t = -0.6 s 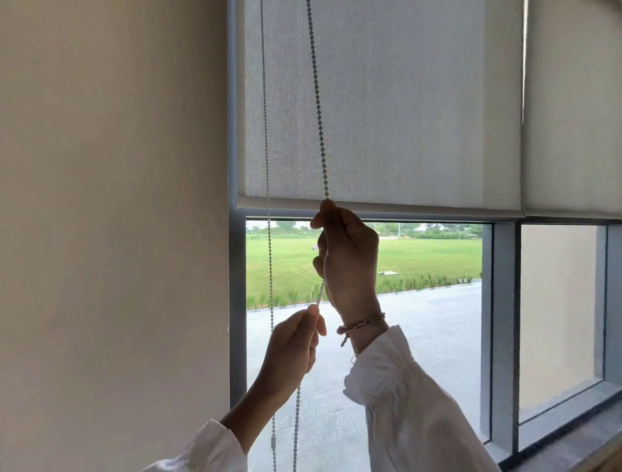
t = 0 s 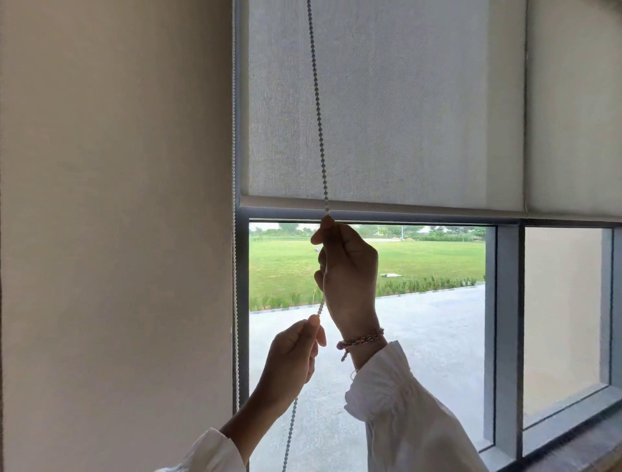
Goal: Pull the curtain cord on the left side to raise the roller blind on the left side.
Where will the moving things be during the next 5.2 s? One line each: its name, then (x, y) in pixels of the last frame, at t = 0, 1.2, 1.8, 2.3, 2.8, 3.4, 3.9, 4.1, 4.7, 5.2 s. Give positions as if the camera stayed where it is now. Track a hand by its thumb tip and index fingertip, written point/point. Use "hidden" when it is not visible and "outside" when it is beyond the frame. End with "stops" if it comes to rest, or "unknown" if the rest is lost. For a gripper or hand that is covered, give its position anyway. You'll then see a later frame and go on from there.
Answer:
beaded blind cord loop: (326, 238) (359, 237) (301, 247) (303, 238) (309, 234) (353, 229) (311, 235) (310, 233) (316, 227) (317, 230)
light grey roller blind: (385, 107) (382, 115) (382, 115) (383, 113) (391, 109) (396, 101) (396, 101) (396, 101) (396, 90) (395, 87)
left hand: (314, 318)/(323, 349) (328, 260)/(270, 242) (301, 262)/(315, 284) (305, 294)/(320, 318) (292, 293)/(313, 310) (294, 256)/(300, 261) (315, 275)/(334, 308) (311, 281)/(329, 313) (303, 281)/(321, 311) (309, 293)/(322, 324)
right hand: (323, 220)/(311, 247) (358, 222)/(341, 232) (343, 249)/(345, 232) (300, 211)/(295, 201) (304, 217)/(296, 212) (351, 211)/(340, 220) (337, 219)/(338, 202) (315, 204)/(302, 206) (316, 187)/(306, 213) (316, 191)/(308, 218)

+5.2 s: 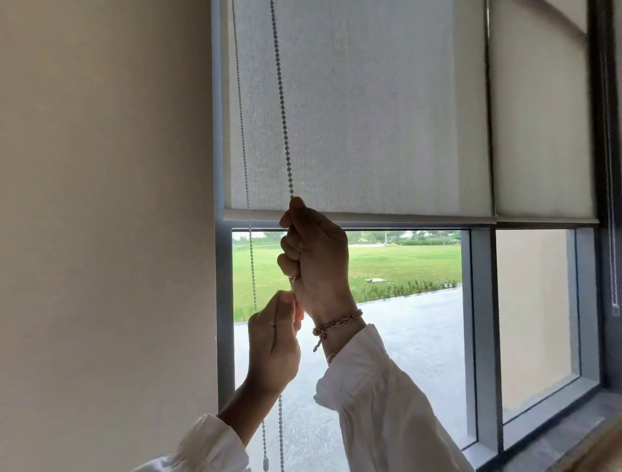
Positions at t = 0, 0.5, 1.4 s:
left hand: (287, 296)/(300, 325) (289, 300)/(298, 328) (286, 312)/(306, 339)
right hand: (292, 202)/(284, 227) (289, 204)/(283, 232) (285, 220)/(278, 249)

